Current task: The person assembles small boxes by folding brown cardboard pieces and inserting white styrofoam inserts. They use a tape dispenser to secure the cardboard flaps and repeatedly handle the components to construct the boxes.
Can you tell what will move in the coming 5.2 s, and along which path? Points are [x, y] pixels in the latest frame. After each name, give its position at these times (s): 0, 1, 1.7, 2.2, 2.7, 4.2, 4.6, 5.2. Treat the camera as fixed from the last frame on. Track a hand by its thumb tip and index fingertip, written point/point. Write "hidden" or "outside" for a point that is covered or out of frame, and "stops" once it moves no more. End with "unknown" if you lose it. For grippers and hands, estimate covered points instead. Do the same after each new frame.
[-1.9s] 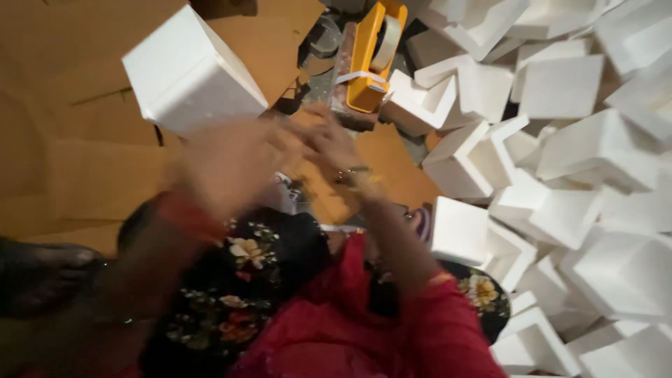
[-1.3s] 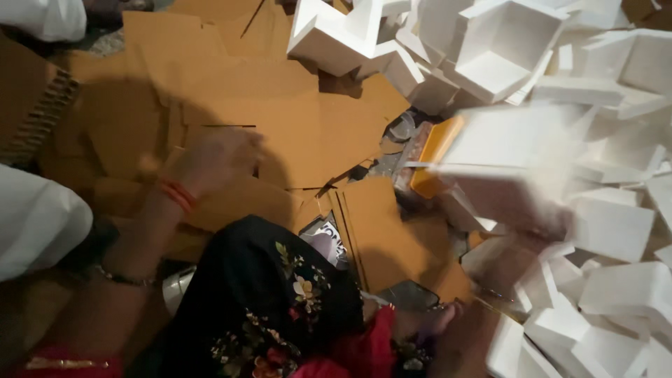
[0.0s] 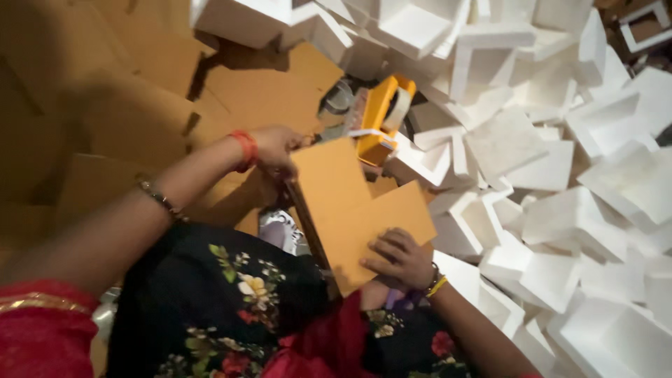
bunch of L-shaped cardboard pieces: [262, 100] [269, 98] [439, 73] [346, 107] [345, 113] [348, 117] [359, 126] [361, 203]
white styrofoam corner piece: [242, 17] [242, 17] outside hidden hidden hidden hidden [400, 74]
left hand: [295, 178]/[299, 163] [220, 89]/[213, 82] [323, 69]/[311, 23] [314, 102]/[318, 96] [311, 115]/[321, 115] [316, 106]/[311, 105] [319, 111]/[319, 110] [345, 172]/[343, 166]
right hand: [379, 263]/[362, 257] [296, 115]/[313, 111] [508, 146]/[521, 134] [507, 213]/[497, 197] [322, 212]/[303, 221] [458, 201]/[472, 206] [328, 224]/[333, 207] [408, 199]/[428, 174]

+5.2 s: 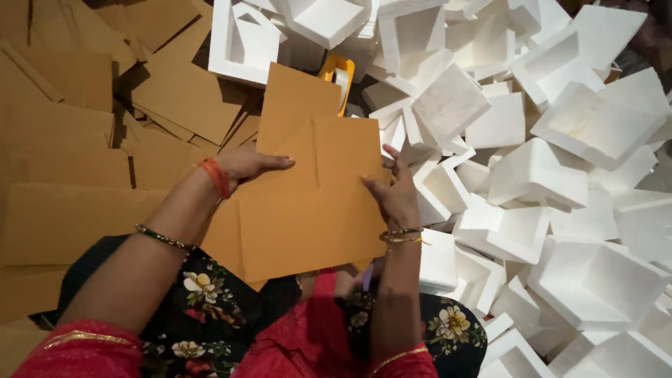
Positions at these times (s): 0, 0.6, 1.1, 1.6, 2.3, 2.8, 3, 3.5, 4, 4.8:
bunch of L-shaped cardboard pieces: [310, 189] [290, 113] [244, 87] [256, 93] [234, 72] [312, 146] [317, 155] [324, 183] [344, 192] [313, 210]
left hand: [293, 163]/[294, 158] [238, 101]/[231, 106] [180, 83]/[192, 87] [195, 92]/[220, 82] [178, 73]/[207, 87] [286, 157]/[282, 140] [279, 184]/[283, 157] [293, 149]/[301, 145] [300, 204]/[306, 196] [282, 183]/[263, 165]
right hand: [364, 179]/[381, 150] [378, 162]/[382, 157] [377, 176]/[362, 165] [307, 183]/[314, 183] [408, 174]/[394, 158] [364, 183]/[380, 161] [358, 198]/[367, 173] [401, 214]/[388, 193] [380, 192]/[369, 182] [351, 202]/[358, 203]

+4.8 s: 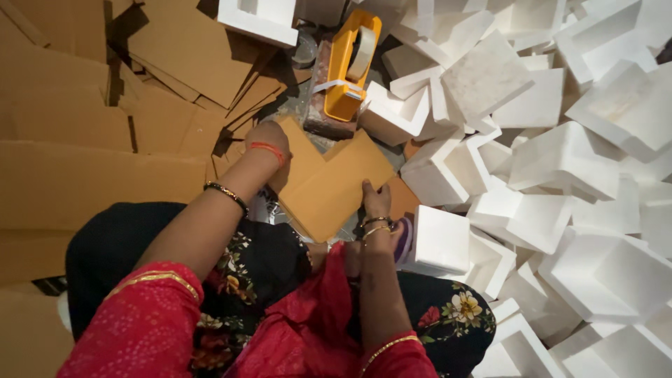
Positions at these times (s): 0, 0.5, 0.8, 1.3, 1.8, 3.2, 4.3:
white styrofoam corner piece: [258, 18] [258, 18] [258, 18] [258, 18] outside outside outside
L-shaped brown cardboard piece: hidden hidden [177, 34] [177, 34] [178, 33] [398, 127] [339, 226]
left hand: [297, 159]/[278, 138] [277, 183]/[271, 157] [256, 180]/[273, 137] [251, 114]/[247, 61] [250, 79]/[250, 50] [335, 110]/[339, 88] [320, 139]/[332, 116]
right hand: [365, 183]/[371, 184] [364, 179]/[381, 171] [273, 207]/[287, 159] [270, 197]/[279, 153] [268, 197]/[280, 155] [419, 158]/[426, 139] [355, 180]/[343, 176]

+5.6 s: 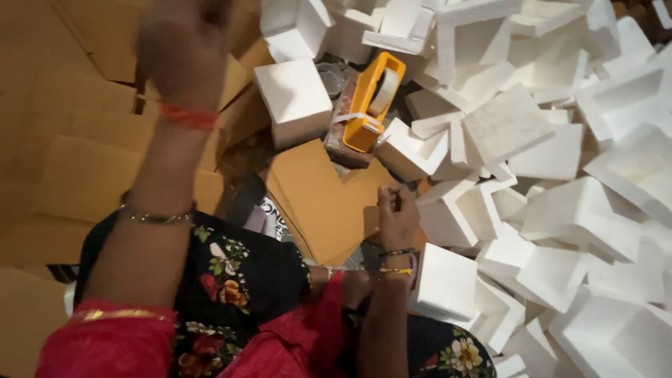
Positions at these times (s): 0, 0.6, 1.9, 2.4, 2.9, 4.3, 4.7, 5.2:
L-shaped brown cardboard piece: hidden [358, 178] [332, 232] stops
bunch of L-shaped cardboard pieces: hidden hidden [35, 43] [109, 85] [230, 16] [392, 157] [384, 163] [381, 203]
left hand: [212, 18]/[206, 16] [306, 143]/[297, 154] [11, 26]/outside [118, 87]/[98, 74] outside [284, 108]/[308, 99] [316, 117]/[327, 115] [296, 211]/[321, 176]
right hand: [383, 190]/[387, 193] [404, 194]/[417, 189] [384, 190]/[403, 181] [391, 182]/[397, 178] [444, 173]/[449, 161] [427, 211]/[431, 193] [407, 215]/[407, 194] [387, 246]/[385, 233]

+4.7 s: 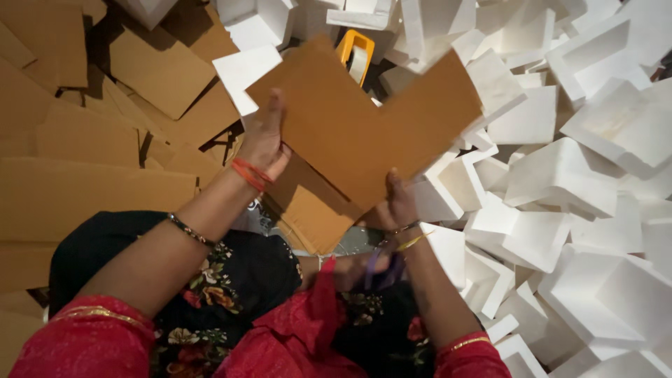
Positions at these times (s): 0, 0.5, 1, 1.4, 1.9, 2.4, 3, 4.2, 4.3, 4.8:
bunch of L-shaped cardboard pieces: [355, 136] [362, 179] [407, 168] [302, 233] [314, 196] [315, 194] [315, 194] [315, 194] [315, 194] hidden
bunch of L-shaped cardboard pieces: hidden hidden hidden hidden hidden hidden outside [15, 103] [70, 21] [343, 207]
left hand: [279, 96]/[294, 95] [278, 194]/[299, 158] [304, 182]/[306, 166] [299, 141]/[307, 123] [266, 157]/[260, 139] [277, 110]/[274, 86] [123, 167]/[127, 102] [52, 154]/[19, 117] [75, 129]/[32, 93] [306, 152]/[285, 138]
right hand: [386, 187]/[385, 167] [375, 222]/[372, 210] [436, 192]/[401, 171] [353, 195]/[336, 191] [350, 216]/[347, 230] [360, 209]/[361, 215] [352, 223]/[349, 211] [351, 217]/[349, 200] [361, 202]/[361, 188] [464, 175]/[461, 157]

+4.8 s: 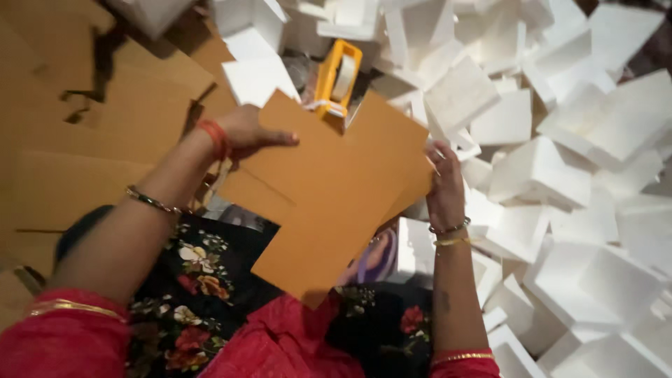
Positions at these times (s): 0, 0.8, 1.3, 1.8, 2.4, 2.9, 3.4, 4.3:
bunch of L-shaped cardboard pieces: [331, 189] [334, 192] [346, 175] [325, 164] [335, 190] [321, 206] [319, 193] [332, 187]
left hand: [295, 139]/[274, 128] [300, 165]/[281, 157] [289, 141]/[281, 135] [280, 132]/[271, 131] [283, 128]/[270, 129] [284, 138]/[279, 149] [274, 125]/[271, 131] [298, 157]/[291, 154]
right hand: [445, 159]/[443, 143] [461, 148]/[449, 144] [435, 157]/[432, 156] [334, 230]/[329, 209] [417, 173]/[431, 163] [385, 179]/[402, 164] [366, 200]/[386, 159] [395, 167]/[414, 168]

